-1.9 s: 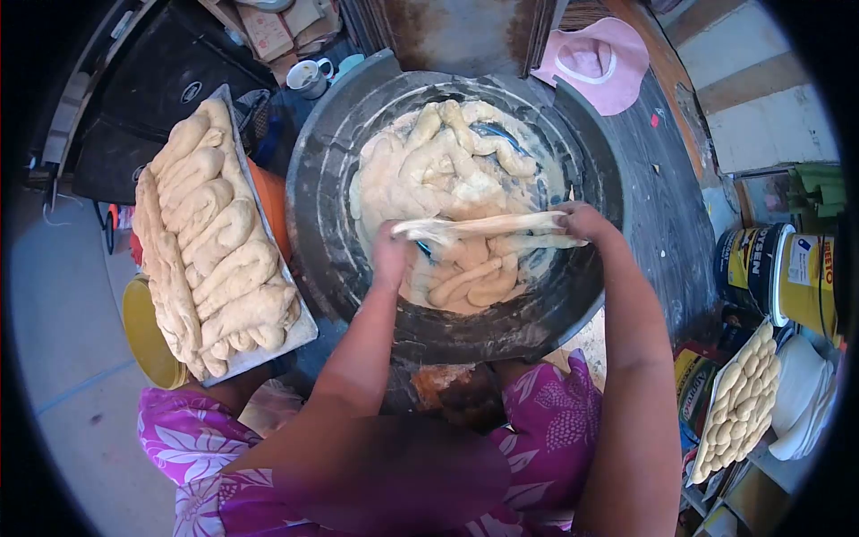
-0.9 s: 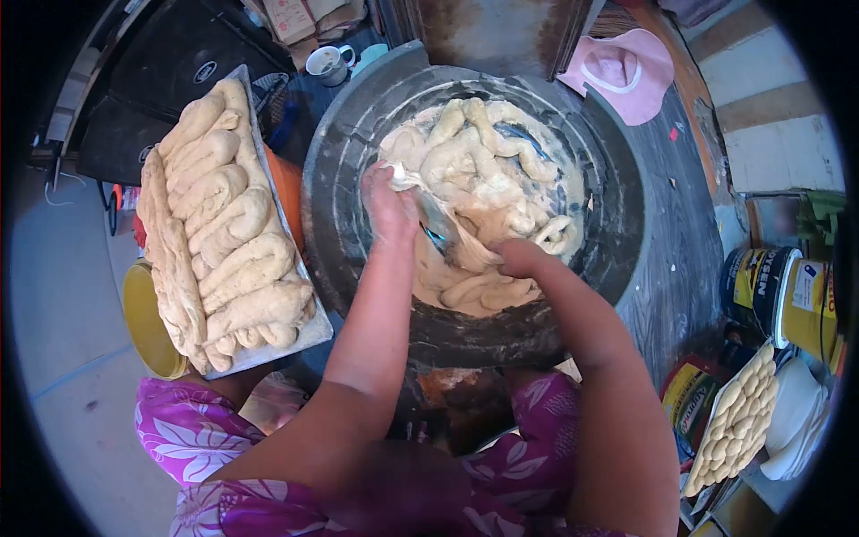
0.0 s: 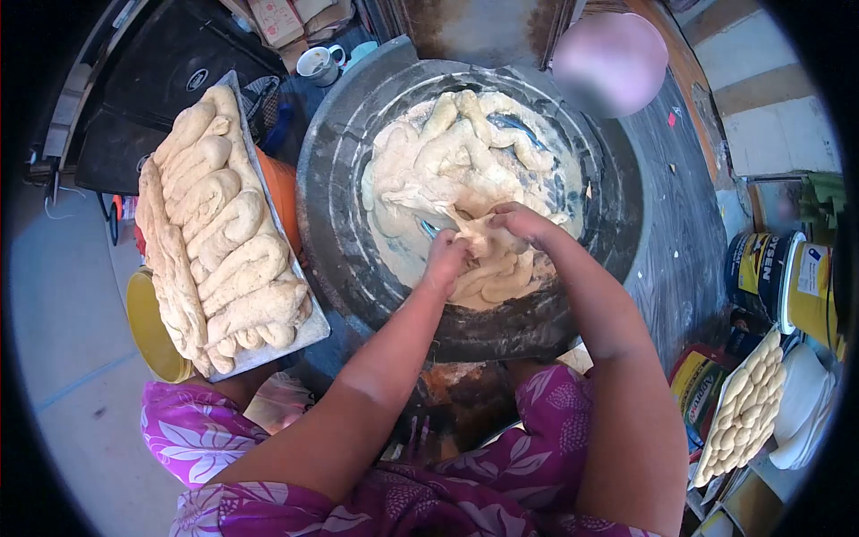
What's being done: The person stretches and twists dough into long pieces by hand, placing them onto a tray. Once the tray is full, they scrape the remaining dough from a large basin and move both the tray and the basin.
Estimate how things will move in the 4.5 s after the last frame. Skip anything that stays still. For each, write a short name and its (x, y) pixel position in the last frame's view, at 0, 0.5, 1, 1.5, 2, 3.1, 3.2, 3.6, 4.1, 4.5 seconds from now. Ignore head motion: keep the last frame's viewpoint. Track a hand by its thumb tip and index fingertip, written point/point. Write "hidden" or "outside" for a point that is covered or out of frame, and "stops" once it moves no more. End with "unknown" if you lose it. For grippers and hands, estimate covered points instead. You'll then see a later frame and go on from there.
pile of floured dough ropes: (475, 226) (475, 232) (477, 220) (467, 227) (457, 203) (447, 202) (446, 204) (447, 199) (454, 201) (448, 213)
left hand: (472, 245)/(469, 244) (469, 322)/(468, 307) (435, 312)/(434, 280) (429, 234)/(421, 211) (419, 293)/(406, 280) (410, 310)/(400, 309) stops
right hand: (490, 223)/(487, 219) (495, 267)/(494, 250) (495, 176)/(497, 161) (518, 269)/(513, 248) (435, 205)/(448, 188) (434, 171)/(421, 161) (445, 172)/(432, 161) (448, 160)/(428, 142) (461, 188)/(464, 169) (467, 231)/(470, 209)

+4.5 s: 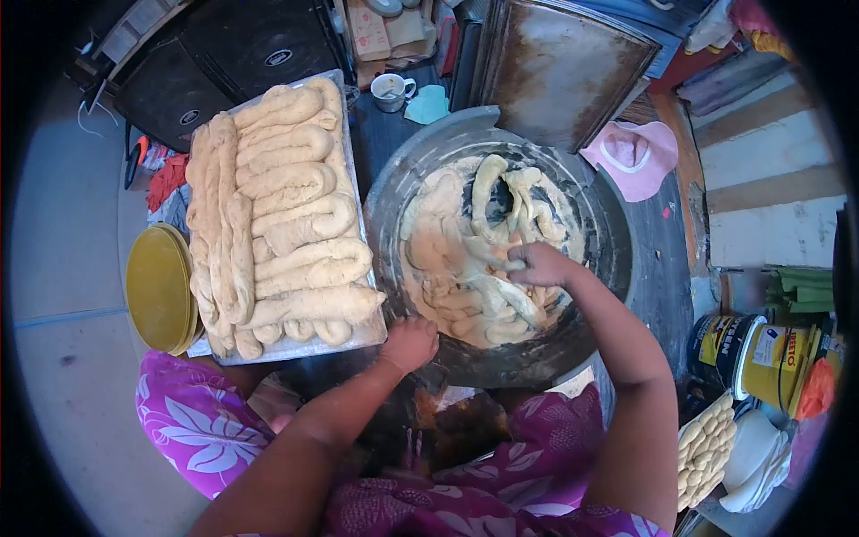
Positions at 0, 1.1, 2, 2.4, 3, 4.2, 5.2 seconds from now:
pile of floured dough ropes: (494, 262) (525, 272) (535, 283) (519, 273) (523, 279) (517, 263) (558, 255)
left hand: (435, 339)/(426, 334) (454, 266)/(454, 254) (540, 262)/(529, 273) (530, 297)/(528, 297) (523, 256)/(523, 263) (513, 249)/(499, 228) (517, 247)/(516, 230)
right hand: (508, 279)/(510, 262) (621, 263)/(612, 259) (561, 356)/(544, 335) (539, 245)/(542, 237) (563, 295)/(562, 283) (525, 294)/(533, 265) (666, 182)/(662, 161)

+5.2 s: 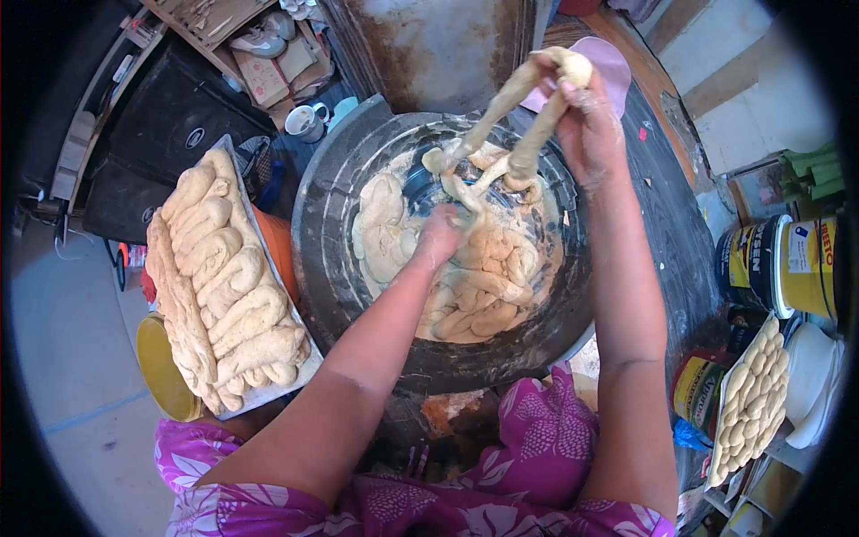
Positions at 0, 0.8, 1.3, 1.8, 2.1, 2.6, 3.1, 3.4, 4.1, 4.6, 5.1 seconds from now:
pile of floured dough ropes: (486, 228) (477, 240) (469, 239) (481, 249) (484, 248) (471, 249) (464, 233) (478, 255) (493, 239) (499, 213) (478, 242)
left hand: (460, 231)/(455, 213) (472, 144)/(472, 142) (460, 157)/(457, 153) (491, 268)/(479, 229) (481, 272)/(468, 251) (472, 244)/(473, 244) (442, 164)/(418, 139) (471, 283)/(463, 255) (481, 263)/(476, 242) (485, 172)/(472, 154) (461, 277)/(469, 251)
right hand: (560, 84)/(548, 60) (501, 245)/(504, 225) (496, 267)/(493, 250) (526, 241)/(514, 238) (535, 250)/(526, 249) (486, 268)/(501, 247) (492, 292)/(486, 260) (515, 268)/(510, 263) (579, 208)/(536, 193) (580, 133)/(572, 126) (516, 275)/(515, 251)

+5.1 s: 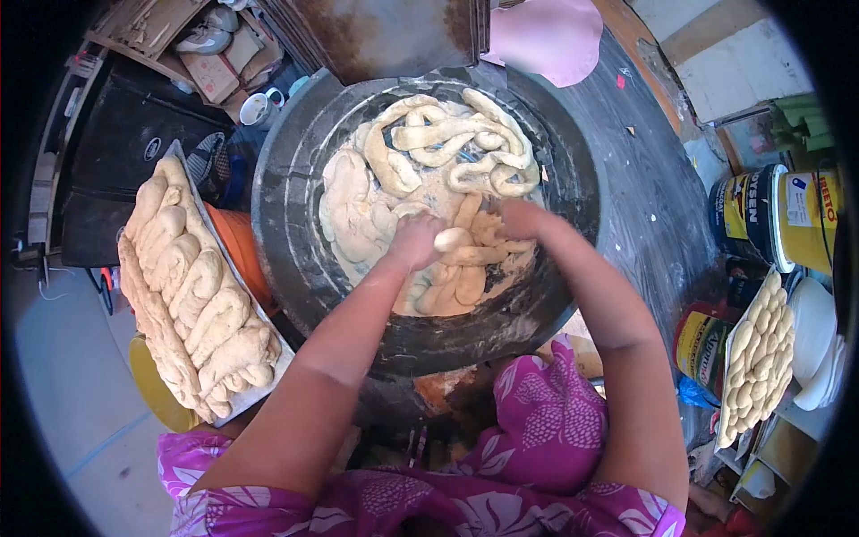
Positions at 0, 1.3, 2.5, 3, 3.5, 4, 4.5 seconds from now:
pile of floured dough ropes: (450, 208) (431, 211) (455, 198) (467, 197) (451, 205) (452, 207) (444, 206)
left hand: (436, 247)/(441, 219) (401, 261)/(385, 247) (460, 254)/(440, 223) (478, 252)/(467, 221) (448, 258)/(434, 236) (413, 275)/(413, 254) (390, 342)/(395, 321)
right hand: (495, 240)/(491, 213) (456, 193)/(452, 195) (528, 146)/(510, 146) (536, 124)/(516, 122) (462, 214)/(465, 198) (542, 165)/(541, 163) (629, 88)/(621, 82)

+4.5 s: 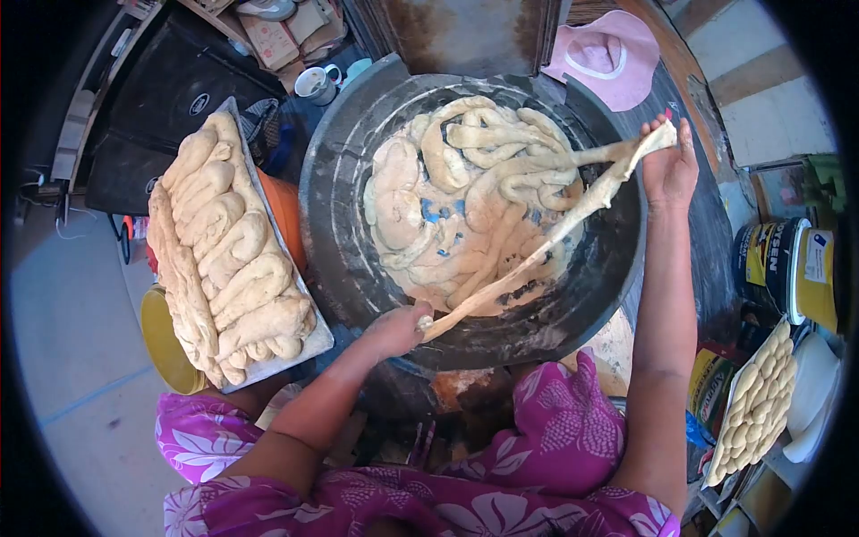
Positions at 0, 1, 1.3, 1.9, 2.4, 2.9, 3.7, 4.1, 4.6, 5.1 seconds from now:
pile of floured dough ropes: (499, 208) (495, 207) (487, 203) (480, 197) (489, 184) (493, 172) stops
long dough strip: hidden hidden (507, 286) (480, 291) (485, 289) (389, 190) (169, 289) (138, 192) (175, 195) (185, 202)
left hand: (421, 332)/(429, 312) (458, 417)/(488, 413) (501, 347)/(520, 329) (439, 285)/(442, 264) (464, 293)/(459, 276) (247, 198)/(351, 162) (85, 212)/(101, 211) (83, 151)/(85, 142) (149, 168)/(146, 150) (173, 166)/(173, 154)
right hand: (684, 128)/(677, 121) (575, 188)/(578, 176) (542, 204)/(545, 184) (499, 286)/(496, 274) (560, 235)/(562, 198) (329, 298)/(340, 218) (281, 394)/(280, 334) (173, 248)/(169, 210) (181, 229)/(172, 206) (185, 255)/(184, 222)

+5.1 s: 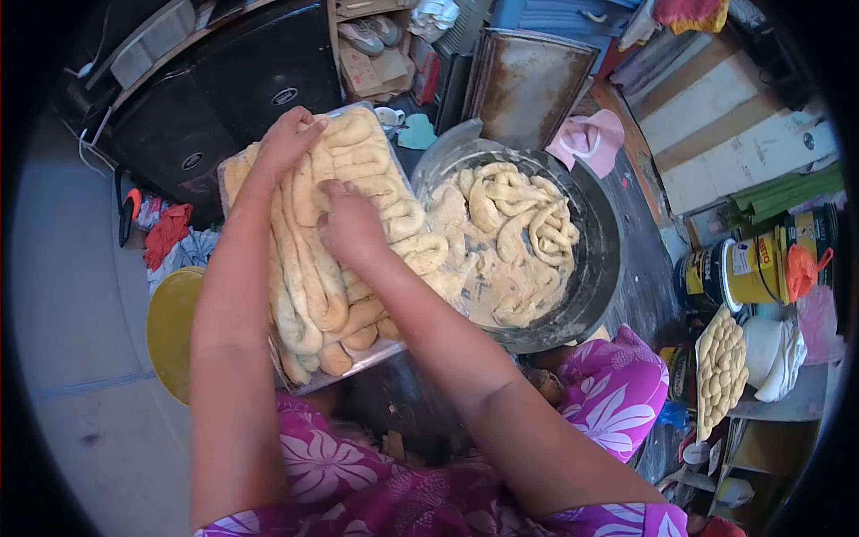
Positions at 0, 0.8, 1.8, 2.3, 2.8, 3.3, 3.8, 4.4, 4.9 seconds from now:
long dough strip: hidden (514, 309) (553, 273) (583, 253) (503, 205) (695, 242) (314, 473) (379, 205) (357, 216)
left hand: (320, 132)/(313, 122) (512, 351)/(508, 336) (569, 273)/(568, 233) (595, 232)/(575, 210) unknown
right hand: (322, 220)/(327, 188) (505, 317)/(507, 310) (544, 279)/(537, 240) (621, 231)/(616, 196) (479, 301)/(475, 292) (578, 267)/(615, 203) (473, 241)/(466, 212) (404, 251)/(363, 253) (371, 281)/(386, 230)

